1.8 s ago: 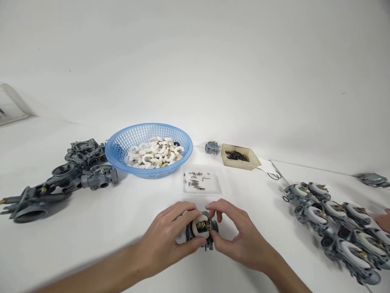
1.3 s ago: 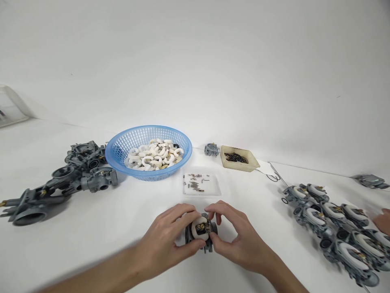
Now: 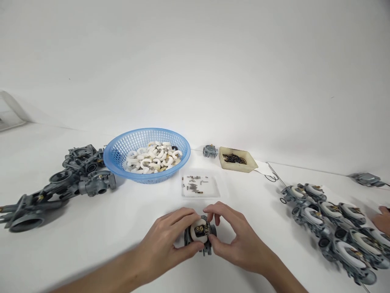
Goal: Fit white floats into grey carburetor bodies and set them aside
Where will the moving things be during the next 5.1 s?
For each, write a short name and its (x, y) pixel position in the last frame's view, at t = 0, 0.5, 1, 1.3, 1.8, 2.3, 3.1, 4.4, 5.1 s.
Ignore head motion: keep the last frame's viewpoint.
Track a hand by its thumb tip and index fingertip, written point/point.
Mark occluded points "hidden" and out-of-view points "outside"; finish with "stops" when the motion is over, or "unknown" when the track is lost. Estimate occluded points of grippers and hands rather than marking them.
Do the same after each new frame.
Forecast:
right hand: (216, 233)/(203, 214) (219, 231)/(203, 212) (218, 234)/(202, 214) (217, 237)/(202, 214) (217, 238)/(201, 215) (216, 241)/(203, 215) (214, 233)/(203, 212) (215, 236)/(202, 216) (215, 239)/(202, 216)

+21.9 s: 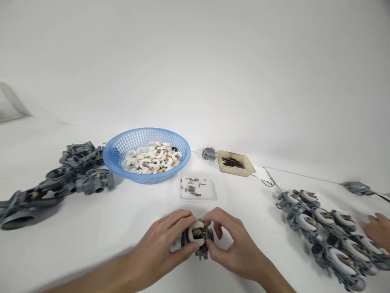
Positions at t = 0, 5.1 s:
right hand: (213, 240)/(202, 224) (375, 193)/(371, 190)

